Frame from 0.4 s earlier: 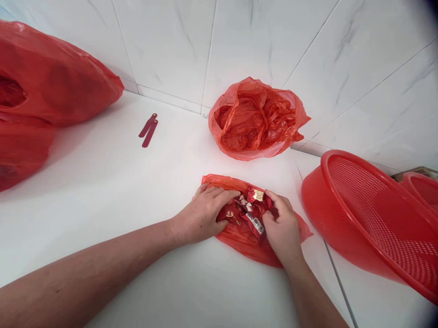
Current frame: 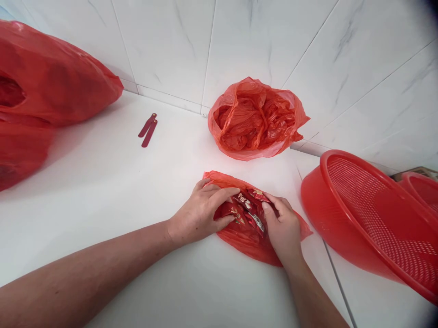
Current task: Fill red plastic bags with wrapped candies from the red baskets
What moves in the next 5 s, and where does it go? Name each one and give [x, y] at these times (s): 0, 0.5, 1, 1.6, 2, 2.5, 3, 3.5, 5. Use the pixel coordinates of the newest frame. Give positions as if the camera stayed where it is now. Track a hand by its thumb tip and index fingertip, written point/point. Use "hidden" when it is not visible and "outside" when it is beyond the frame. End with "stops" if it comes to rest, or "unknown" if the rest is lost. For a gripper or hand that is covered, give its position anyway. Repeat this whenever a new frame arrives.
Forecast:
red patterned wrapped candy: [235, 215] [235, 206] [229, 211] [231, 210] [229, 207] [231, 213] [232, 211] [232, 216] [232, 216]
left hand: [233, 215]/[241, 193] [233, 206]/[233, 194] [226, 198]/[233, 193] [226, 216]/[237, 201] [227, 209]/[233, 196] [236, 218]/[235, 209] [228, 205]/[228, 209] [225, 206]/[230, 218] [231, 212]/[227, 214]
right hand: [267, 203]/[263, 193] [274, 207]/[269, 213] [273, 207]/[273, 221] [269, 205]/[268, 209] [273, 204]/[274, 206] [272, 204]/[272, 205] [273, 204]/[274, 204] [261, 213]/[262, 211] [271, 209]/[272, 209]

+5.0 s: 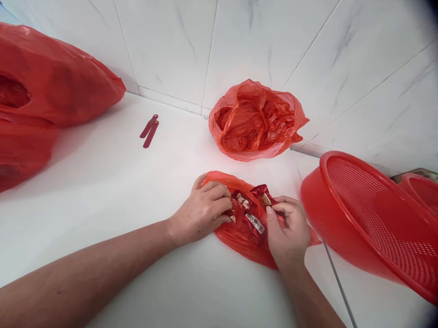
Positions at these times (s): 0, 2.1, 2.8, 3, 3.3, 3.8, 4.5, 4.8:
red plastic bag with candies: [250, 226] [250, 226] [247, 222] [246, 224] [250, 225] [259, 228] outside hidden
red patterned wrapped candy: [232, 216] [237, 226] [230, 217] [230, 217] [230, 217] hidden hidden hidden
red candy with white barcode label: [255, 223] [268, 215] [260, 212] [257, 214] [257, 214] [260, 221] hidden hidden
left hand: [232, 212]/[228, 214] [238, 225]/[238, 225] [209, 191]/[219, 172] [208, 188]/[216, 169] [212, 184]/[210, 168] [216, 181]/[212, 163] unknown
right hand: [271, 209]/[272, 209] [266, 218]/[266, 208] [280, 208]/[274, 207] [304, 219]/[300, 211] [314, 257]/[338, 242] [329, 242]/[322, 244] unknown

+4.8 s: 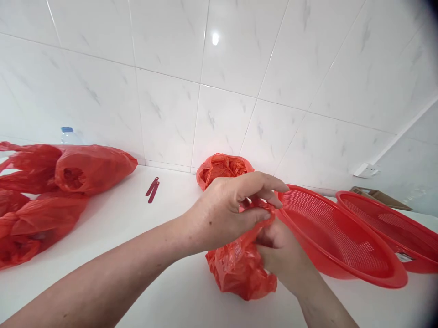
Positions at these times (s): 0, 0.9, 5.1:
red plastic bag with candies: [241, 260] [237, 262] [40, 200]
left hand: [263, 212]/[289, 192] [224, 236]/[221, 239] [18, 174]/outside
right hand: [243, 247]/[247, 240] [246, 241]/[230, 242] unknown

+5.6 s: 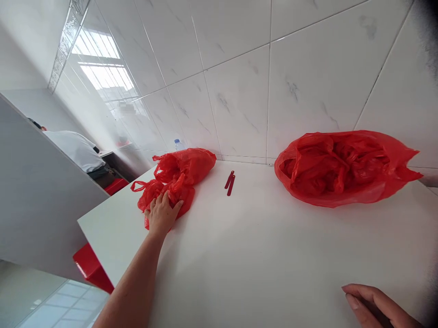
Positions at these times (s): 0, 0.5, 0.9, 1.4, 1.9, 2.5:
red bag stuffed with spare bags: [344, 169] [344, 169] [344, 169] [332, 175] [334, 178] [318, 187]
left hand: [181, 200]/[170, 191] [211, 196]/[208, 181] [339, 194]/[350, 190] [305, 174]/[315, 162] [316, 175]/[326, 174] unknown

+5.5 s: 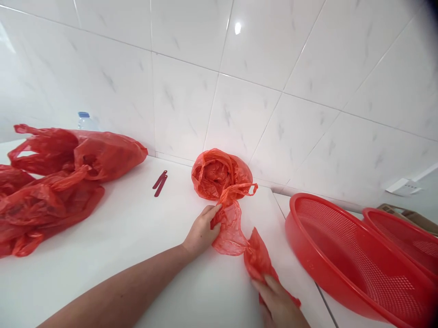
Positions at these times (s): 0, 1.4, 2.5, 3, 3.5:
thin red plastic bag: [262, 263] [246, 225] [255, 252] [246, 243] [247, 282]
small crumpled red plastic bag: [231, 221] [259, 199] stops
left hand: [217, 223]/[224, 205] [218, 222]/[228, 210] [246, 280]/[261, 273] [221, 240]/[218, 207] [209, 255]/[217, 256]
right hand: [266, 303]/[246, 278] [240, 246]/[233, 236] unknown

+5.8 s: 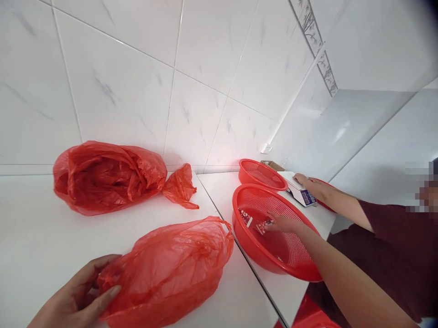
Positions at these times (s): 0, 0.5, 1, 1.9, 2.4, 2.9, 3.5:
thin red plastic bag: hidden hidden [176, 273] [174, 274] [173, 274] [175, 275] [169, 282]
handful of red wrapped candies: hidden hidden [225, 225] [169, 259] stops
red and white wrapped candies: [246, 218] [246, 218] [246, 218] [246, 218] [243, 209] [240, 198] [155, 293]

